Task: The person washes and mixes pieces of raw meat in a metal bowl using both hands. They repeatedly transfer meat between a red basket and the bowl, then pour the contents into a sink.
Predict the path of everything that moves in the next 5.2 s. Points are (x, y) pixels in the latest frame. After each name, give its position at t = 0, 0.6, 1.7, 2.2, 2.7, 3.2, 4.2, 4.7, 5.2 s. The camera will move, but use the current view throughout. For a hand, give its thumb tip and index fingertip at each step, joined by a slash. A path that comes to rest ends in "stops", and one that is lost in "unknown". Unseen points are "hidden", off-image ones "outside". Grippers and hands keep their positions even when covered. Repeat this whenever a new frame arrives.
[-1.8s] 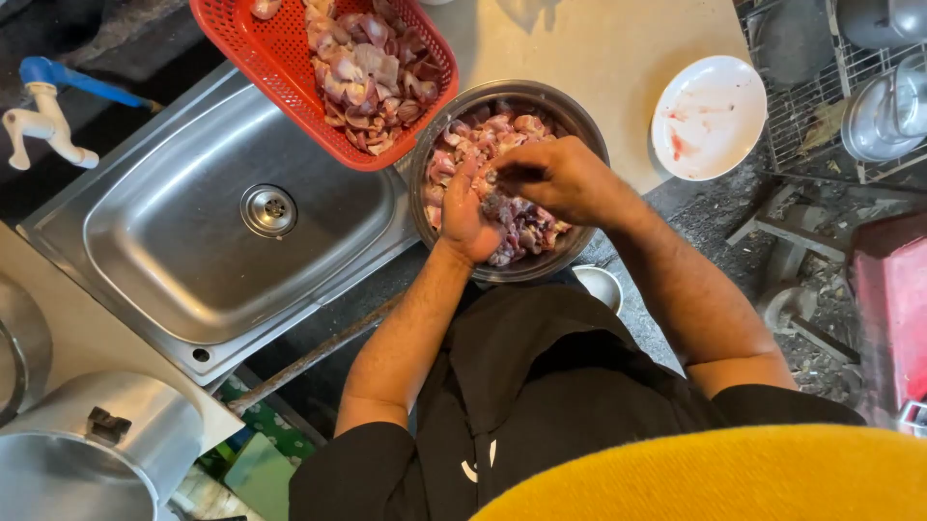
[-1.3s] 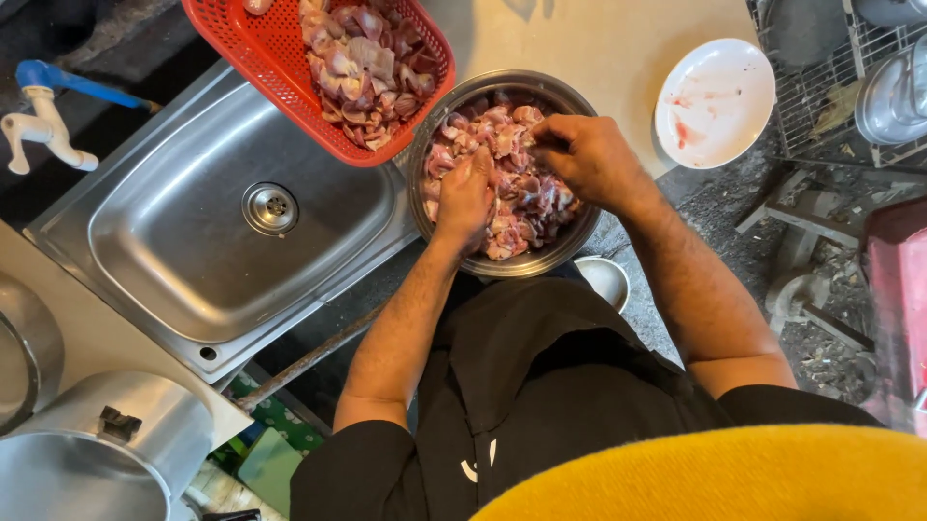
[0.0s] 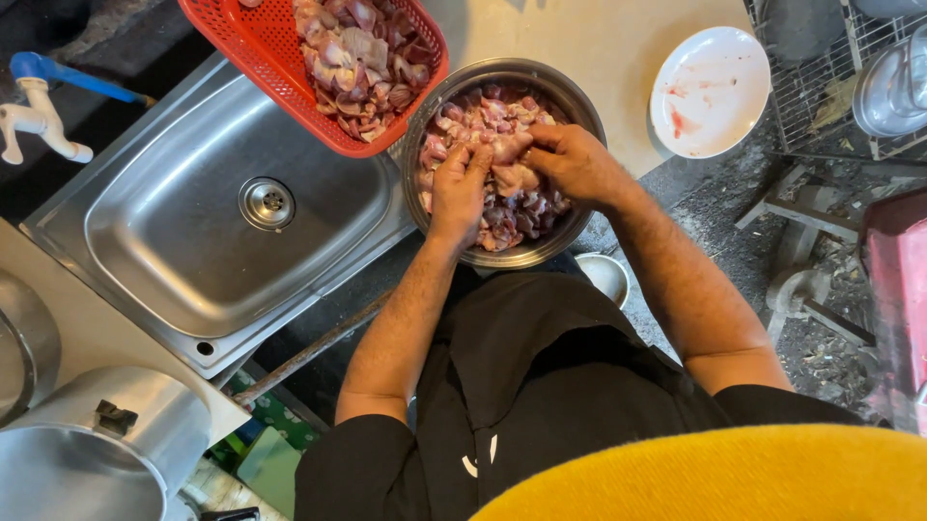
raw meat pieces: (501, 162) (494, 157) (504, 159) (492, 160) (497, 159) (378, 73) (495, 155) (493, 161) (497, 164)
left hand: (498, 146)/(504, 161) (509, 174)/(486, 153) (503, 165)/(493, 152) (475, 160)/(457, 159) (474, 134)/(483, 129) (357, 68)/(344, 33) (463, 134)/(472, 134) (477, 156)/(480, 149) (464, 149)/(482, 145)
right hand: (523, 156)/(516, 153) (532, 146)/(515, 133) (532, 122)/(537, 143) (501, 157)/(503, 120) (522, 121)/(546, 155) (423, 70)/(413, 80) (543, 122)/(529, 123) (499, 182)/(515, 167) (521, 146)/(524, 143)

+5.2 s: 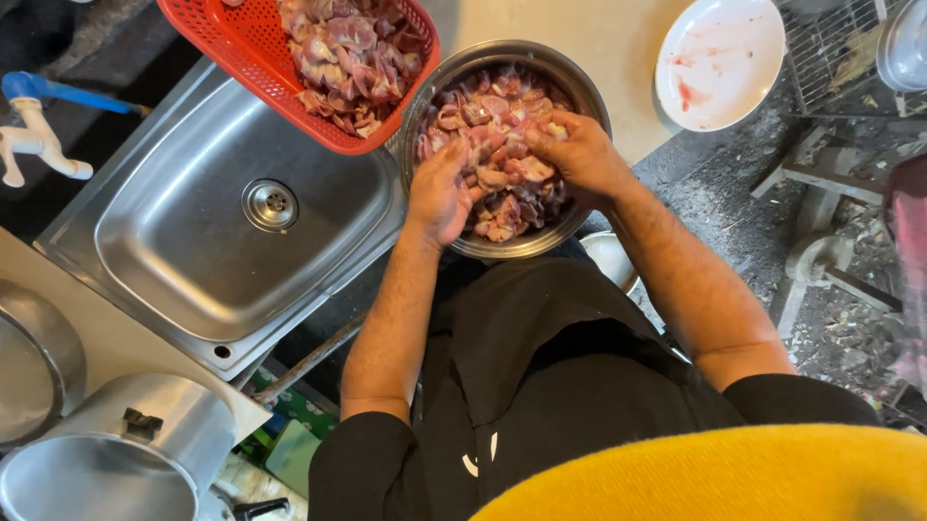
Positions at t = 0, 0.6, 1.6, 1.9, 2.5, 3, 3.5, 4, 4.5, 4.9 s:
left hand: (464, 140)/(482, 134) (502, 173)/(502, 165) (521, 184)/(502, 139) (520, 139)/(508, 122) (468, 145)/(478, 160) (538, 162)/(524, 155) (455, 148)/(485, 146) (310, 71)/(335, 50) (489, 176)/(491, 161) (457, 154)/(466, 153)
right hand: (523, 134)/(526, 130) (522, 159)/(527, 151) (537, 156)/(518, 129) (515, 126)/(523, 143) (523, 157)/(515, 141) (510, 140)/(513, 136) (497, 205)/(477, 174) (539, 142)/(518, 134) (518, 178)/(496, 152) (537, 107)/(526, 120)

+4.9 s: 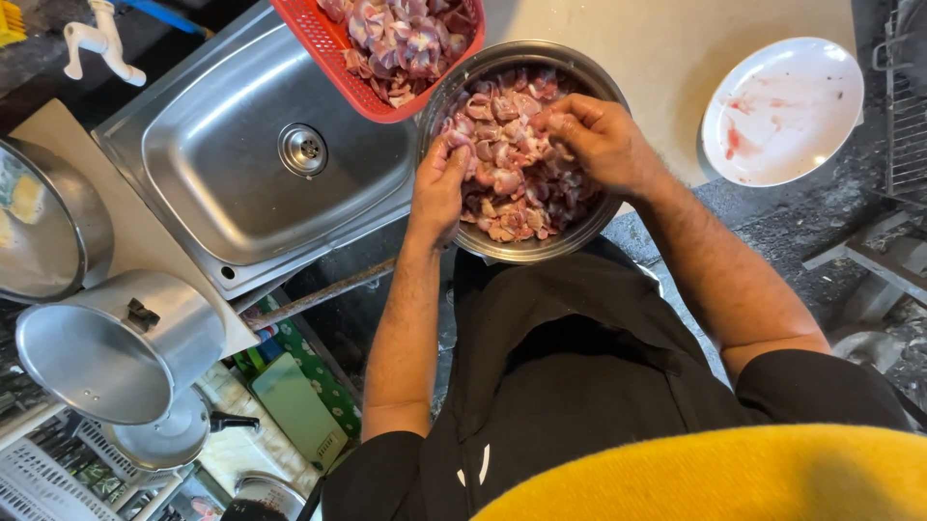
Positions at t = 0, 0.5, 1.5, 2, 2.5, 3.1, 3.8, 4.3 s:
left hand: (464, 143)/(472, 145) (500, 178)/(510, 161) (473, 163)/(480, 151) (466, 147)/(472, 164) (516, 179)/(500, 149) (482, 135)/(492, 123) (490, 145)/(492, 149) (494, 160)/(484, 154)
right hand: (550, 116)/(537, 126) (537, 160)/(523, 140) (519, 190)/(488, 158) (524, 113)/(546, 132) (519, 136)/(513, 125) (536, 102)/(525, 154) (508, 139)/(521, 151) (504, 148)/(507, 142)

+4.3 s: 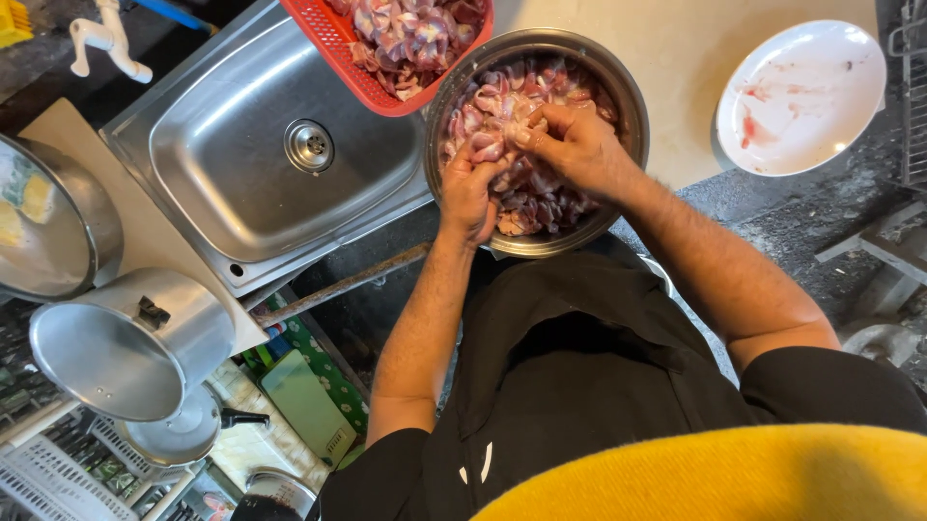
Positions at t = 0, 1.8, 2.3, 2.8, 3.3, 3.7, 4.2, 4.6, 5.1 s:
raw meat pieces: (510, 142) (528, 135) (515, 151) (519, 144) (520, 144) (528, 145) (523, 144) (534, 140) (523, 145)
left hand: (505, 154)/(496, 148) (515, 156)/(521, 121) (474, 177)/(480, 111) (511, 136)/(495, 107) (505, 171)/(494, 165) (514, 162)/(523, 143) (488, 131)/(490, 130) (515, 158)/(528, 141) (490, 128)/(505, 144)
right hand: (517, 141)/(519, 135) outside (529, 125)/(513, 117) (521, 147)/(504, 112) (533, 136)/(530, 135) (543, 152)/(528, 125) (558, 96)/(583, 138) (565, 122)/(555, 118) (556, 126)/(564, 141)

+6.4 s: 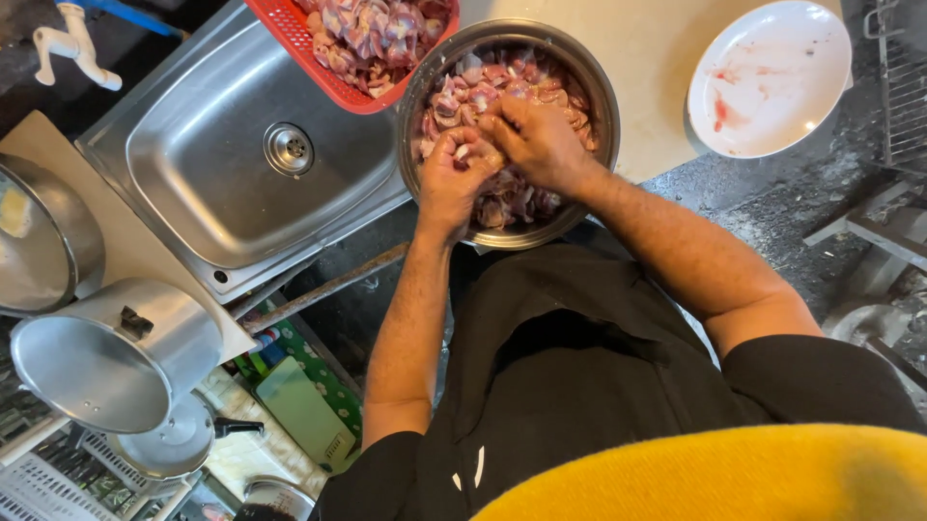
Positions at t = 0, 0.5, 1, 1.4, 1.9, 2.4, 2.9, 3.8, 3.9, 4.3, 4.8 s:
raw meat pieces: (490, 142) (481, 152) (494, 146) (486, 141) (489, 141) (490, 132) (492, 132) (485, 141) (486, 140) (504, 128) (500, 136)
left hand: (498, 158)/(481, 138) (462, 171)/(456, 159) (512, 166)/(492, 143) (459, 153)/(456, 146) (471, 161)/(458, 144) (447, 120)/(440, 97) (463, 136)/(464, 131) (447, 143)/(447, 111) (450, 129)/(451, 123) (492, 136)/(484, 99) (481, 154)/(488, 139)
right hand: (487, 128)/(482, 130) (503, 174)/(495, 158) (515, 139)/(510, 118) (505, 116)/(510, 128) (511, 141)/(489, 131) (523, 115)/(535, 132) (509, 112)/(508, 114) (516, 114)/(502, 95) (520, 99)/(511, 99) (517, 88)/(526, 121) (524, 125)/(511, 121)

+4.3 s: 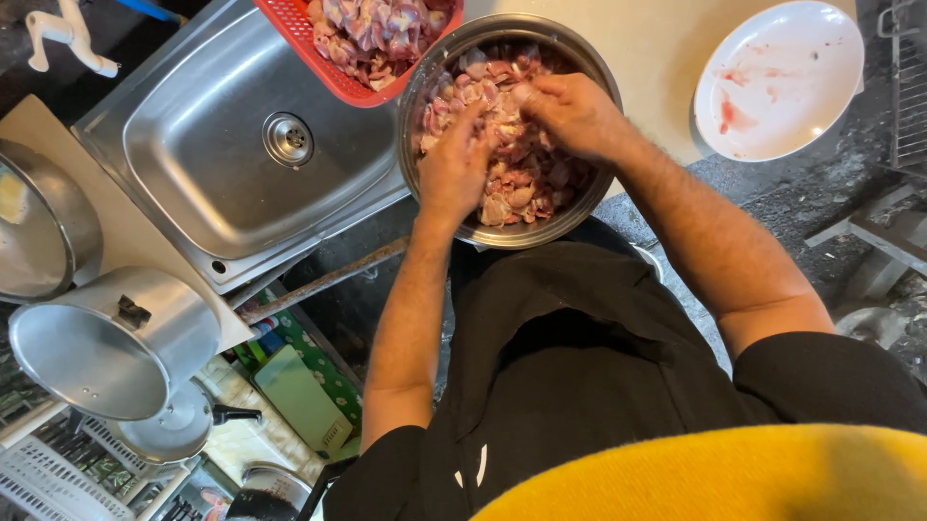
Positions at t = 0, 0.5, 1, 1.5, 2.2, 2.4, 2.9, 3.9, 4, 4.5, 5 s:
raw meat pieces: (504, 130) (500, 138) (391, 62) (485, 135) (496, 143) (482, 143) (474, 153) (476, 139) (478, 131) (497, 137) (494, 145)
left hand: (492, 137)/(485, 100) (481, 155)/(488, 140) (356, 40)/(379, 31) (438, 167)/(452, 156) (494, 164)/(495, 167) (449, 142)/(475, 120) (470, 143)/(477, 118) (475, 149)/(469, 130) (478, 147)/(472, 132) (501, 158)/(500, 98) (474, 162)/(478, 127)
right hand: (518, 91)/(527, 123) (524, 129)/(512, 124) outside (464, 194)/(450, 190) (515, 176)/(499, 137) (516, 152)/(498, 133) (482, 151)/(475, 129) (483, 152)/(492, 140) (491, 148)/(494, 140) (502, 178)/(518, 109) (534, 121)/(529, 118)

